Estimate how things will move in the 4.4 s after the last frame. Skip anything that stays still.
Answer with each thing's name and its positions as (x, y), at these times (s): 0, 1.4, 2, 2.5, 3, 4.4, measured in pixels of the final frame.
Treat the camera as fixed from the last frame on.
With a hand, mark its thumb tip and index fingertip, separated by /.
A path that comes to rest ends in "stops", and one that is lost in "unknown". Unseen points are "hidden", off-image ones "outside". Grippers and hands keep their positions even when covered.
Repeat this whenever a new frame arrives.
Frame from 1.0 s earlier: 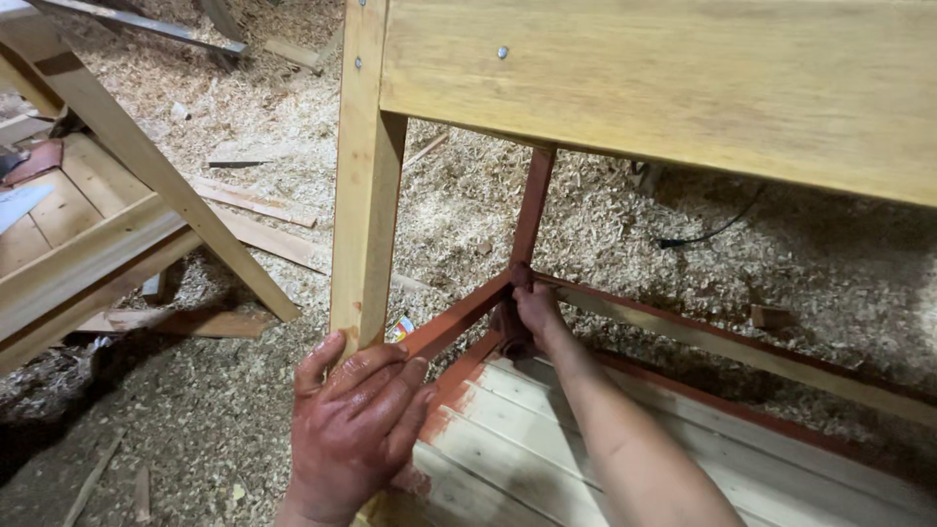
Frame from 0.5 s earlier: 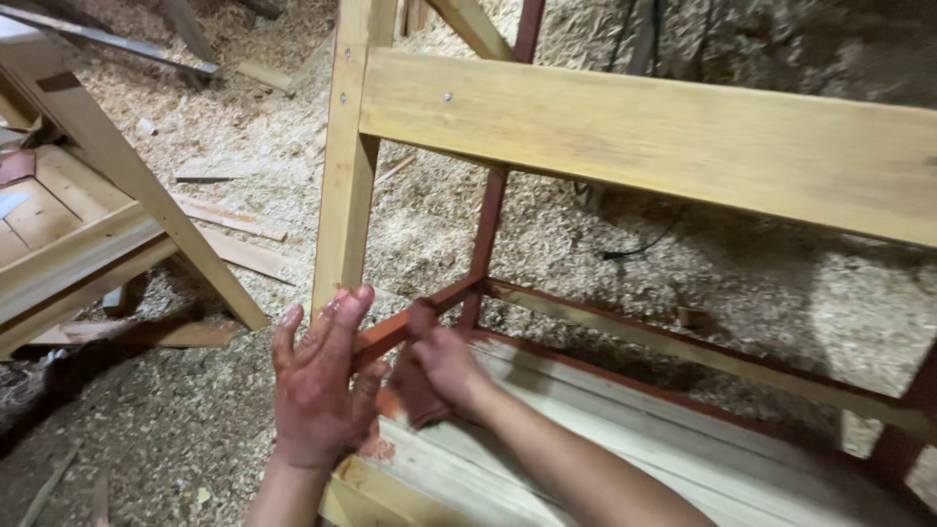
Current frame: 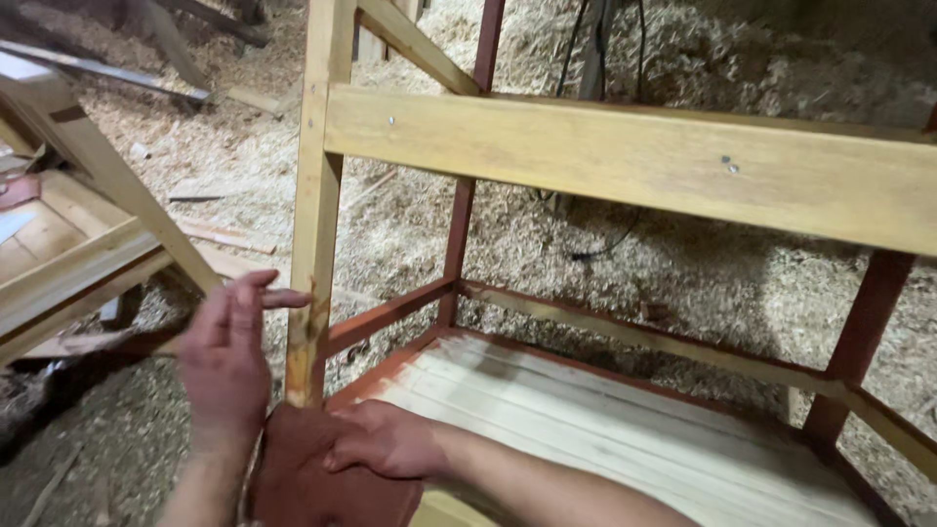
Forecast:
red-stained rag: (325, 476) (528, 355) (474, 320) (597, 339) (492, 311) (545, 322)
left hand: (252, 291)/(277, 281) (535, 348)/(533, 342) (475, 278)/(470, 275) (602, 317)/(618, 334) (506, 289)/(498, 283) (557, 331)/(556, 322)
right hand: (336, 460)/(312, 445) (617, 473)/(629, 436) (632, 482)/(635, 426) (641, 479)/(637, 429) (639, 473)/(635, 424) outside

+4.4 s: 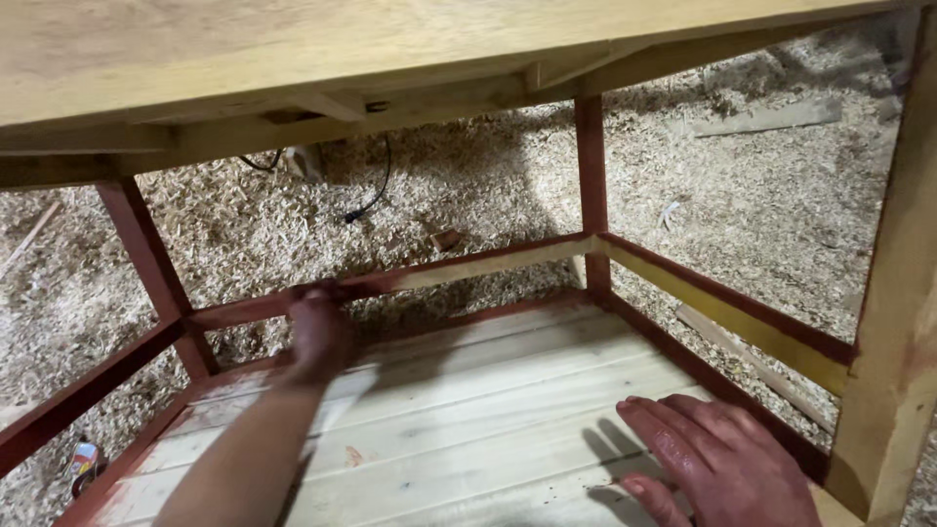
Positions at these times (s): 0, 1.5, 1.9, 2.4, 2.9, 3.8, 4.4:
red-stained rag: (322, 305) (559, 263) (551, 267) (564, 262) (585, 266) (578, 270) (484, 282)
left hand: (339, 308)/(336, 298) (595, 251)/(596, 214) (595, 272)/(584, 236) (586, 262)/(583, 238) (589, 261)/(584, 223) (586, 285)/(584, 247) (516, 284)/(533, 250)
right hand: (626, 476)/(629, 401) (630, 448)/(639, 418) (633, 441)/(638, 420) (623, 446)/(632, 416) (627, 452)/(634, 429) (636, 454)/(636, 425) (661, 456)/(655, 414)

